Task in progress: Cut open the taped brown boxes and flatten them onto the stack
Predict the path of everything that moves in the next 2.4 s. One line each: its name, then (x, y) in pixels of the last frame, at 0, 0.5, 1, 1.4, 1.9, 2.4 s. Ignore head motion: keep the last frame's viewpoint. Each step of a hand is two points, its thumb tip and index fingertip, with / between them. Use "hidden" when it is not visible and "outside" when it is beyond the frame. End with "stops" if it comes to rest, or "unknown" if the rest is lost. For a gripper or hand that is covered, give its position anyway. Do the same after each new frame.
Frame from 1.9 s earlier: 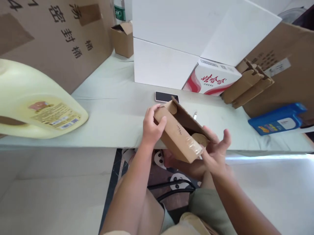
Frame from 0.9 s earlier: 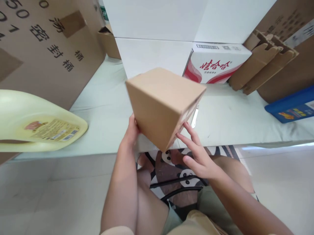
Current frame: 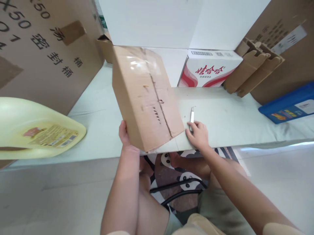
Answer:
taped brown cardboard box: (146, 98) (149, 111) (153, 125) (155, 131) (153, 126) (154, 125)
white utility knife: (192, 118) (187, 121) (201, 112) (197, 114) (183, 118) (184, 139)
right hand: (187, 128)/(187, 123) (190, 129)/(189, 130) (211, 125)/(206, 115) (208, 129)/(199, 118) (192, 134)/(182, 123) (187, 144)/(177, 136)

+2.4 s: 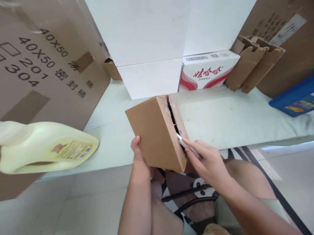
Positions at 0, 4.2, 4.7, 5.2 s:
taped brown cardboard box: (157, 133) (195, 172) (184, 169) (182, 134)
white utility knife: (185, 144) (202, 126) stops
left hand: (139, 134)/(151, 129) (174, 139)/(168, 139) (154, 140)/(160, 146) (154, 124)/(157, 124)

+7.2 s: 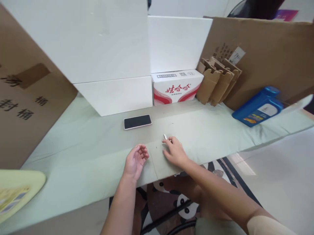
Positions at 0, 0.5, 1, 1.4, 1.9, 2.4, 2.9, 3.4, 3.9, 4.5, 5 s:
white utility knife: (166, 139) (153, 147) (150, 148) (152, 150) (147, 156) (128, 153) (117, 153) (116, 157) (111, 158) (84, 167) (59, 172)
left hand: (141, 146)/(143, 148) (118, 153)/(123, 153) (122, 153)/(127, 153) (143, 151)/(145, 154) (154, 153)/(152, 152) (138, 147)/(137, 146) (130, 148)/(131, 153) (122, 148)/(129, 149) (125, 149)/(128, 151) (107, 154)/(108, 149) (83, 164)/(80, 161)
right hand: (164, 150)/(162, 142) (157, 145)/(156, 141) (154, 146)/(156, 142) (154, 146)/(156, 142) (159, 142)/(159, 141) (158, 144)/(158, 142) (158, 144)/(158, 142) (158, 144)/(158, 143) (158, 144)/(158, 143) (148, 148)/(149, 148) (92, 166)/(96, 161)

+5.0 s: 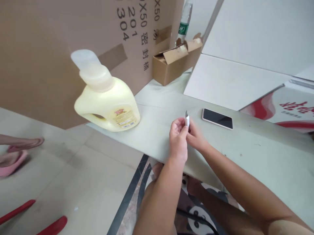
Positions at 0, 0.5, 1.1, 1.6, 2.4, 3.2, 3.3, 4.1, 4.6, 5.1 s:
narrow taped brown cardboard box: (170, 65) (169, 65) (191, 106) (223, 141) (225, 146) (232, 146) (227, 147) (214, 140) (224, 109) (227, 116)
white utility knife: (187, 121) (163, 68) (231, 126) outside (284, 164) outside outside (288, 160) (281, 155) (270, 163)
left hand: (188, 124)/(182, 120) (174, 125)/(173, 123) (163, 127)/(159, 124) (219, 126)/(208, 121) (235, 128)/(217, 122) (233, 132)/(219, 124) (230, 131)/(219, 124) (229, 130)/(229, 123) (235, 141)/(221, 130) (239, 148)/(221, 127)
right hand: (179, 129)/(181, 127) (160, 72)/(162, 65) (224, 118)/(218, 107) outside/(291, 169) (286, 169)/(277, 157) (312, 181)/(303, 182) (299, 176)/(299, 178) (277, 159)/(269, 159) (280, 163)/(268, 160) (274, 173)/(260, 161)

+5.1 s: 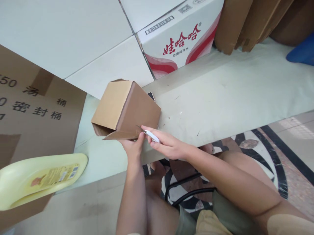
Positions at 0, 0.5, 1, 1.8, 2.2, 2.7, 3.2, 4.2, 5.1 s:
narrow taped brown cardboard box: (127, 111) (130, 129) (118, 127) (119, 128) (121, 128) (125, 129) (122, 128) (137, 118) (134, 118)
white utility knife: (149, 134) (157, 127) (151, 128) (154, 129) (158, 130) (162, 132) (159, 132) (179, 116) (179, 116)
left hand: (144, 130)/(126, 124) (112, 141)/(126, 130) (102, 143)/(110, 128) (103, 144)/(111, 133) (104, 144)/(110, 130) (110, 142)/(114, 127) (105, 143)/(112, 129) (122, 128)/(132, 118) (118, 135)/(105, 135)
right hand: (149, 144)/(142, 140) (156, 133)/(147, 128) (160, 128)/(155, 132) (160, 131)/(156, 137) (164, 132)/(158, 131) (167, 136)/(165, 139) (161, 134)/(160, 140) (156, 136)/(152, 118) (158, 135)/(157, 116)

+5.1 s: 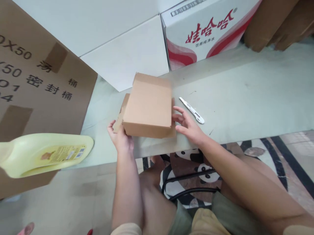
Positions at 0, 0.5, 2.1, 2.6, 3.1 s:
narrow taped brown cardboard box: (147, 106) (155, 101) (173, 117) (157, 105) (152, 136)
left hand: (128, 122)/(114, 120) (135, 118)/(138, 111) (138, 124)/(135, 115) (124, 119)/(123, 117) (122, 124)/(127, 122)

